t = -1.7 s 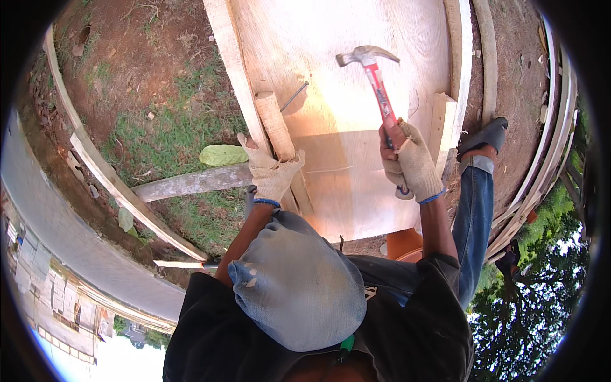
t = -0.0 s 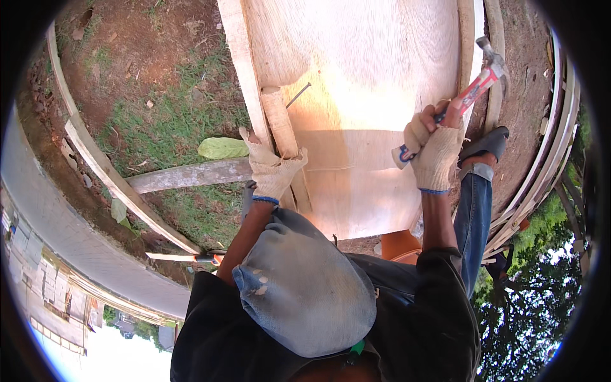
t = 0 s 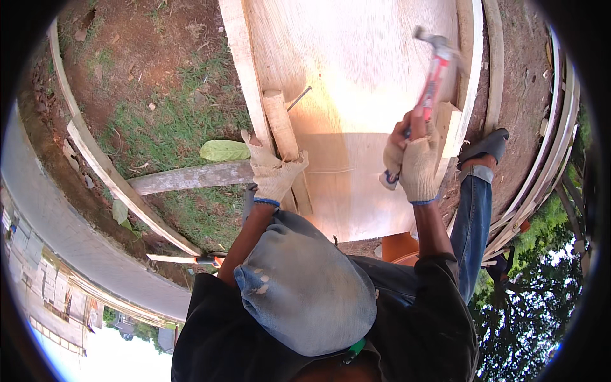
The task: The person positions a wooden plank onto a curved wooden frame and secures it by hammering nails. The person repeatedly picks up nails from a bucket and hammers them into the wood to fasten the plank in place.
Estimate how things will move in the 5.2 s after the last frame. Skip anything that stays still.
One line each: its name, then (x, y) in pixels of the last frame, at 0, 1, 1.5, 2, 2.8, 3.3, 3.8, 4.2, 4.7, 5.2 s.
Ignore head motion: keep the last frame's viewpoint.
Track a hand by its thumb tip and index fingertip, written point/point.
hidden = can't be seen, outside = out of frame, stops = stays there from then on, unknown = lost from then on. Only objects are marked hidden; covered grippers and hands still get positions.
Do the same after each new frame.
red-handled claw hammer: (429, 95) (483, 79) (349, 121) (364, 208) (318, 244) (318, 239) (327, 218) (326, 212) (426, 82) (428, 87)
left hand: (304, 152)/(244, 128) (304, 150)/(242, 126) (304, 147)/(242, 122) (300, 149)/(236, 125) (292, 141)/(232, 122) (300, 140)/(248, 121) (302, 136)/(247, 113) (294, 141)/(237, 121) (299, 142)/(240, 122) (301, 145)/(238, 125)
right hand: (407, 115)/(398, 131) (442, 84)/(430, 99) (353, 139)/(364, 159) (372, 211)/(365, 222) (324, 243)/(325, 251) (325, 240)/(322, 249) (329, 226)/(326, 243) (321, 222)/(323, 235) (422, 98)/(399, 111) (395, 108)/(384, 128)

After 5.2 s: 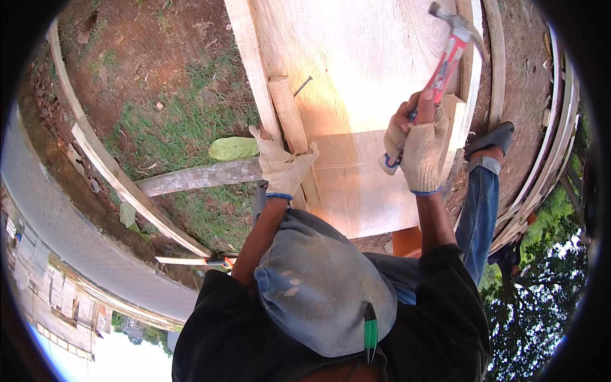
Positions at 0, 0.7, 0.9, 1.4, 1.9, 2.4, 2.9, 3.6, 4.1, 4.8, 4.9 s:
red-handled claw hammer: (438, 81) (465, 80) (399, 94) (428, 82) (421, 85) (341, 133) (454, 88) (380, 113) (376, 118) (401, 117) (327, 141)
right hand: (408, 102)/(397, 123) (424, 86)/(411, 103) (399, 109)/(397, 128) (405, 104)/(395, 123) (409, 104)/(404, 125) (369, 137)/(367, 142) (414, 112)/(406, 133) (371, 140)/(370, 155) (371, 128)/(377, 158) (375, 131)/(369, 159) (344, 149)/(348, 174)

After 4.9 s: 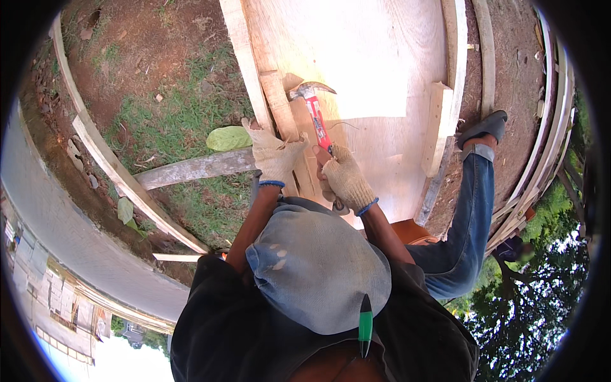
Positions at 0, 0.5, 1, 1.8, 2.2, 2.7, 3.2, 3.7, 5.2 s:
red-handled claw hammer: (321, 133) (339, 123) (319, 117) (321, 122) (314, 122) (369, 218) (329, 246) (319, 227) (334, 249)
left hand: (307, 138)/(255, 120) (310, 137)/(262, 114) (227, 154)/(207, 141) (198, 142)/(174, 132) (192, 140)/(166, 130) (183, 126)/(158, 117) (253, 139)/(259, 120) (291, 162)/(291, 149) (286, 169)/(286, 159)
right hand: (337, 139)/(341, 165) (326, 139)/(334, 155) (299, 138)/(316, 131) (297, 140)/(313, 136) (283, 138)/(304, 138) (357, 222)/(364, 225) (316, 241)/(312, 240) (309, 225)/(308, 223) (400, 225)/(405, 223)

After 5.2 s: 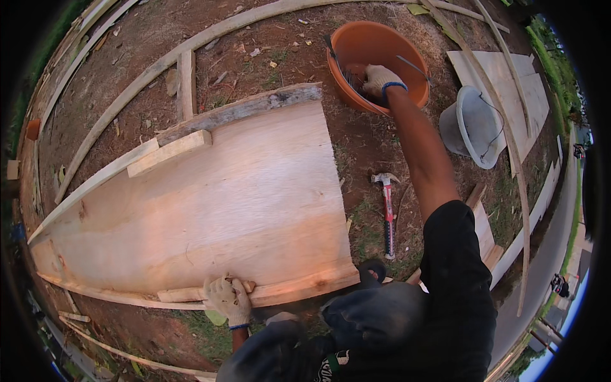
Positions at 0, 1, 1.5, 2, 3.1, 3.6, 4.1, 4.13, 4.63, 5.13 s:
red-handled claw hammer: (389, 212) (389, 212) (389, 212) (389, 212) (390, 202) (391, 203) (380, 203) (380, 203) (379, 206) (384, 201)
long steel nail: hidden hidden hidden (232, 261) (228, 250) (281, 206) hidden hidden hidden hidden
left hand: (235, 280)/(229, 278) (213, 274)/(211, 266) (228, 268)/(224, 262) (243, 268)/(238, 264) (238, 259)/(230, 264) (279, 221)/(266, 214) (345, 69)/(347, 63) (342, 71)/(346, 66) (357, 89)/(354, 84) (256, 115)/(251, 113)
right hand: (367, 85)/(367, 74) (381, 53)/(379, 40) (245, 260)/(243, 258) (238, 258)/(238, 258) (387, 220)/(404, 209) (384, 215)/(396, 212) (372, 218)/(382, 214) (371, 218)/(381, 214) (373, 223)/(383, 218) (379, 216)/(390, 216)

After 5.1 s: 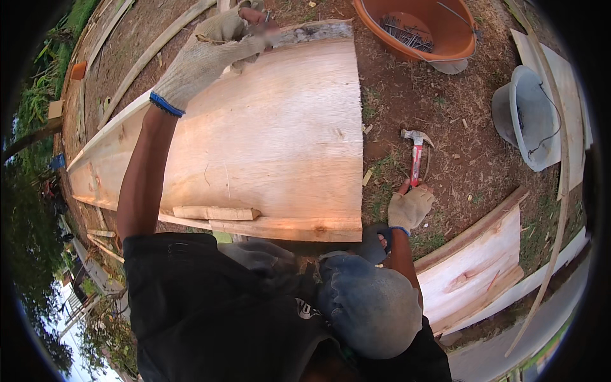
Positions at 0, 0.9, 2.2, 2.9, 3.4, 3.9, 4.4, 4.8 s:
red-handled claw hammer: (416, 166) (313, 174) (260, 173) (263, 166) (266, 188) (262, 160) (260, 149) (263, 141)
long steel nail: (266, 17) (243, 187) (247, 185) (245, 189) stops
left hand: (265, 43)/(266, 43) (247, 190)/(246, 196) (252, 192)/(250, 194) (248, 191)/(248, 193) (250, 198)/(248, 195) (252, 199)/(247, 200) (254, 195)/(252, 194) (255, 195)/(251, 199)
right hand: (409, 182)/(421, 185) (338, 185)/(347, 176) (279, 176)/(284, 159) (283, 166)/(288, 151) (285, 185)/(286, 168) (280, 165)/(286, 147) (279, 153)/(284, 137) (278, 154)/(286, 137)

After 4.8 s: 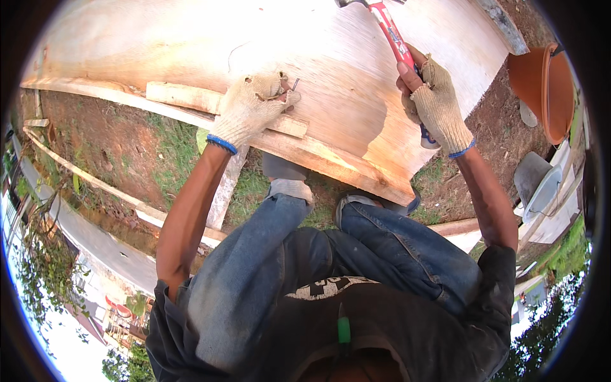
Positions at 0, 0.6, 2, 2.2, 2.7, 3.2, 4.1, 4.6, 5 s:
red-handled claw hammer: (402, 53) (378, 67) (371, 76) (360, 87) (413, 51) (372, 70) (367, 39) (367, 37) (351, 70)
left hand: (301, 98)/(284, 99) (296, 98)/(280, 98) (293, 102)/(282, 95) (294, 101)/(282, 94) (293, 104)/(282, 96) (234, 125)/(205, 116) (259, 93)/(226, 109) (253, 85)/(218, 102) (256, 112)/(248, 110)
right hand: (392, 74)/(391, 55) (383, 86)/(380, 67) (377, 90)/(374, 67) (376, 88)/(375, 67) (405, 58)/(406, 43) (380, 85)/(382, 87) (365, 43)/(383, 62) (373, 50)/(387, 59) (354, 81)/(359, 96)

